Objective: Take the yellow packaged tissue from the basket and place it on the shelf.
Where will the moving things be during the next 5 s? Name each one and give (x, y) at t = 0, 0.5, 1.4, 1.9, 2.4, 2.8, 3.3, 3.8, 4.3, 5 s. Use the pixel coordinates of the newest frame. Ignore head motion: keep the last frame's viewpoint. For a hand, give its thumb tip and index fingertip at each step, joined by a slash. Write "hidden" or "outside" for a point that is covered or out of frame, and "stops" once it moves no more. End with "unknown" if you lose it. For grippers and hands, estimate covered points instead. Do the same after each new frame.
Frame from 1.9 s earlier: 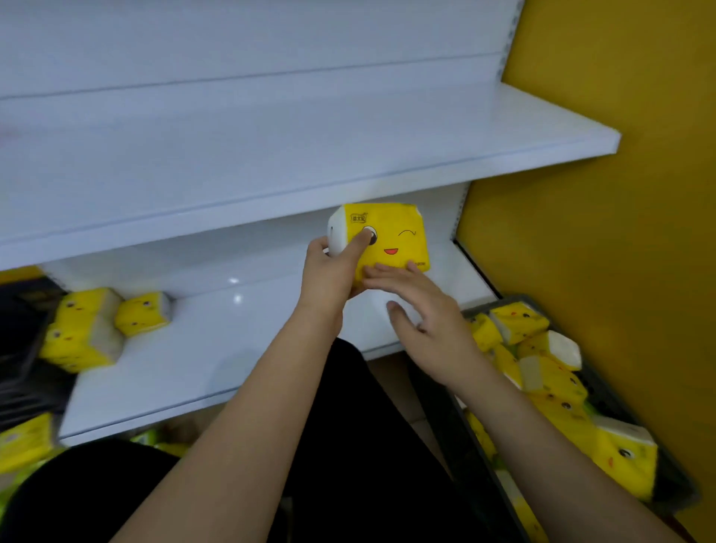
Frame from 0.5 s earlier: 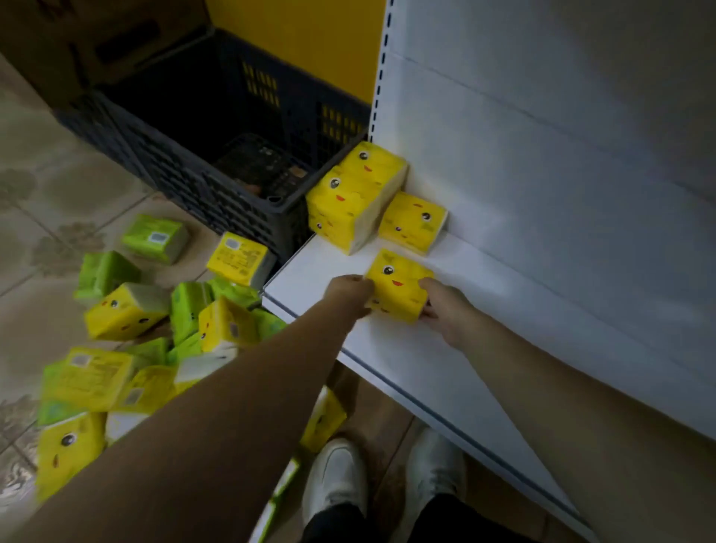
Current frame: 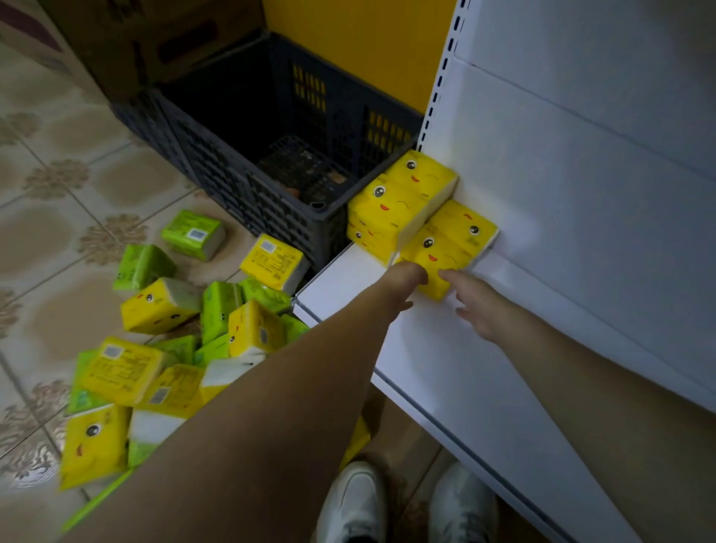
yellow tissue pack: (431, 259) (439, 273) stops
yellow tissue pack: hidden hidden hidden hidden hidden hidden hidden (525, 308) (465, 253) (474, 214)
left hand: (430, 284)/(421, 278) (574, 335)/(546, 295) unknown
right hand: (438, 271)/(444, 271) (613, 276)/(627, 277) unknown

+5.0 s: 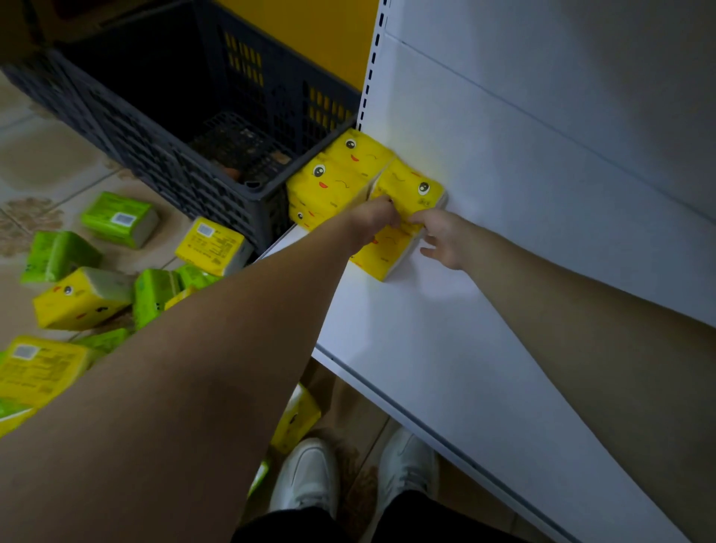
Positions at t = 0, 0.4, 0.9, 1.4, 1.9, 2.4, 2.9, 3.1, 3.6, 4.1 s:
yellow tissue pack: outside outside outside outside outside outside hidden hidden (499, 325) (382, 234)
left hand: (397, 228)/(400, 214) (522, 289)/(504, 295) unknown
right hand: (408, 217)/(416, 216) (554, 238)/(544, 260) outside outside outside outside unknown

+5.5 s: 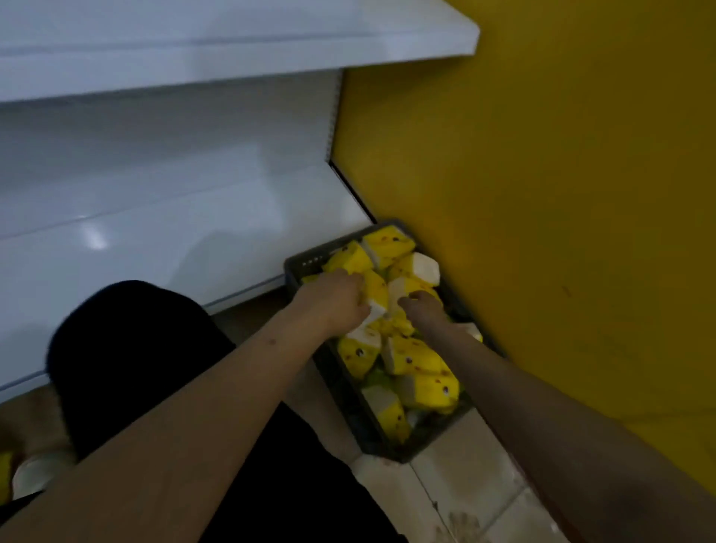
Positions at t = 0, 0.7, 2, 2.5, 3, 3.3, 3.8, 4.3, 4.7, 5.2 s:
yellow tissue pack: (428, 390) (418, 385) outside outside outside outside stops
yellow tissue pack: (387, 412) (387, 412) (387, 412) (387, 412) (387, 412) (387, 412) (387, 412) (387, 412) (380, 402) (378, 320)
left hand: (368, 302)/(358, 293) (361, 348)/(355, 342) outside outside outside outside (261, 254)/(258, 228) (351, 371)/(342, 366) (351, 369)/(343, 368) (363, 314)/(360, 311)
right hand: (398, 298)/(407, 299) (413, 391)/(444, 374) outside outside outside outside (246, 192)/(268, 187) (386, 413)/(396, 383) (380, 418)/(384, 391) (382, 344)/(388, 310)

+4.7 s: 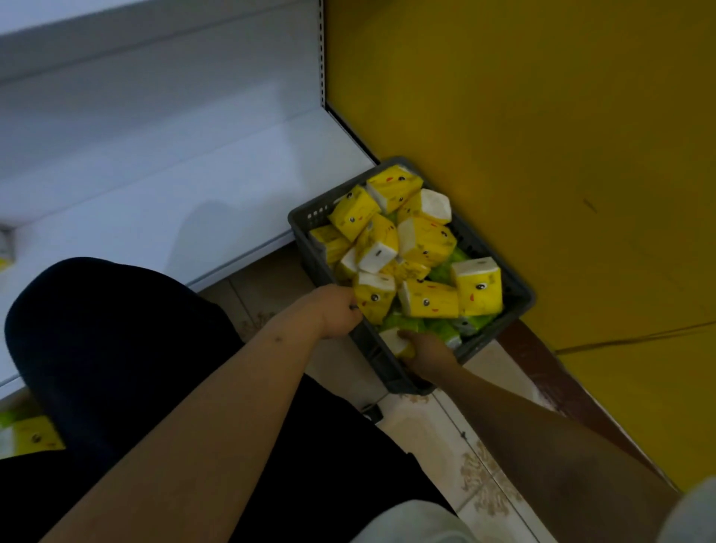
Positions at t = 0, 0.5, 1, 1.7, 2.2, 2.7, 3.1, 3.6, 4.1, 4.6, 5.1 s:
yellow tissue pack: (397, 343) (381, 256) (124, 140) outside outside stops
yellow tissue pack: (430, 299) (430, 299) (430, 299) (430, 299) (430, 299) (430, 299) (430, 299) (430, 299) (426, 302) (390, 275) (152, 167)
left hand: (359, 308)/(353, 309) (364, 251)/(363, 249) (45, 126)/(59, 131) outside outside outside (141, 160)/(124, 139) (341, 283)/(334, 283) (342, 278)/(341, 282) (347, 236)/(342, 247) (53, 134)/(86, 140)
right hand: (398, 357)/(402, 332) (387, 280)/(390, 245) (125, 125)/(143, 79) outside/(16, 263) outside/(9, 265) outside (105, 102)/(140, 86) (408, 267)/(421, 270) (428, 294)/(431, 307) (392, 274)/(400, 271) (161, 128)/(199, 143)

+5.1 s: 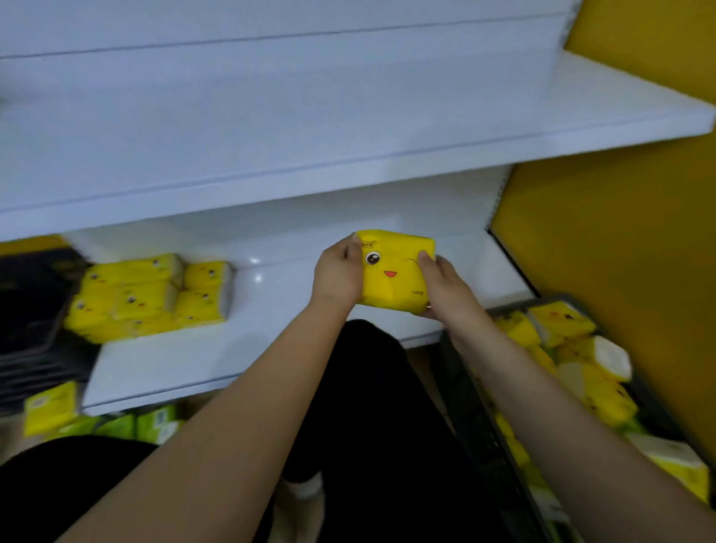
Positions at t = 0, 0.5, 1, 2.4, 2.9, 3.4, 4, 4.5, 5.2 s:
yellow tissue pack: (395, 270) (235, 298) (192, 264) hidden hidden hidden (193, 264) stops
yellow tissue pack: (530, 374) (530, 374) (530, 374) (530, 374) (530, 374) (527, 369) (472, 285) (288, 248) (184, 288)
left hand: (353, 239)/(359, 243) (201, 294)/(206, 311) (161, 297)/(153, 297) (500, 337)/(487, 323) (507, 417)/(488, 420) (518, 401)/(504, 403) (439, 254)/(457, 278) (273, 240)/(261, 239) (169, 290)/(172, 309)
right hand: (418, 247)/(425, 257) (246, 273)/(260, 282) (203, 252)/(208, 262) (490, 260)/(510, 251) (539, 378)/(571, 380) (530, 361)/(554, 376) (498, 320)/(489, 281) (297, 229)/(316, 245) (211, 286)/(208, 288)

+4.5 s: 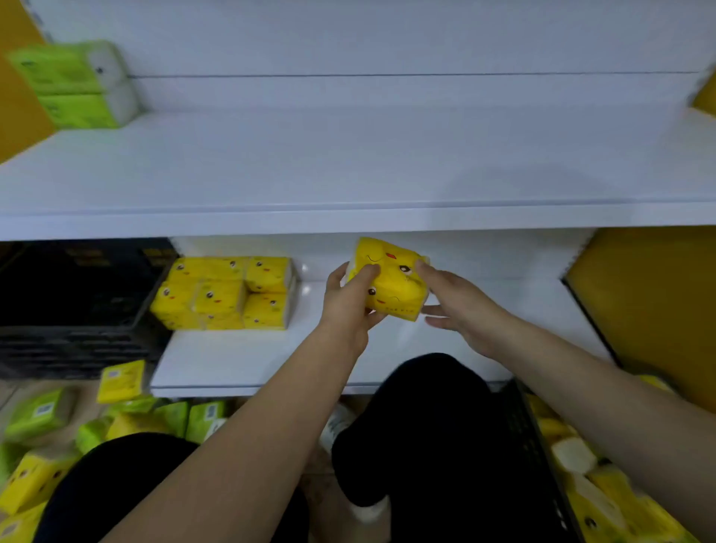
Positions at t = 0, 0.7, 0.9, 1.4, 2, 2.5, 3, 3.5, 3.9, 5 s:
yellow tissue pack: (389, 279) (269, 294) (264, 295) stops
yellow tissue pack: outside outside outside outside outside outside outside outside (569, 333) hidden
left hand: (374, 268)/(357, 263) (247, 292)/(245, 309) (244, 297)/(249, 311) (267, 306)/(262, 312) (468, 298)/(452, 281) outside/(670, 524) outside/(637, 530) (706, 503)/(667, 487) (534, 305)/(524, 311) unknown
right hand: (402, 261)/(408, 277) (283, 295)/(280, 295) (269, 298)/(274, 296) (270, 288)/(284, 290) (465, 251)/(478, 252) outside outside outside (610, 321)/(582, 327) unknown

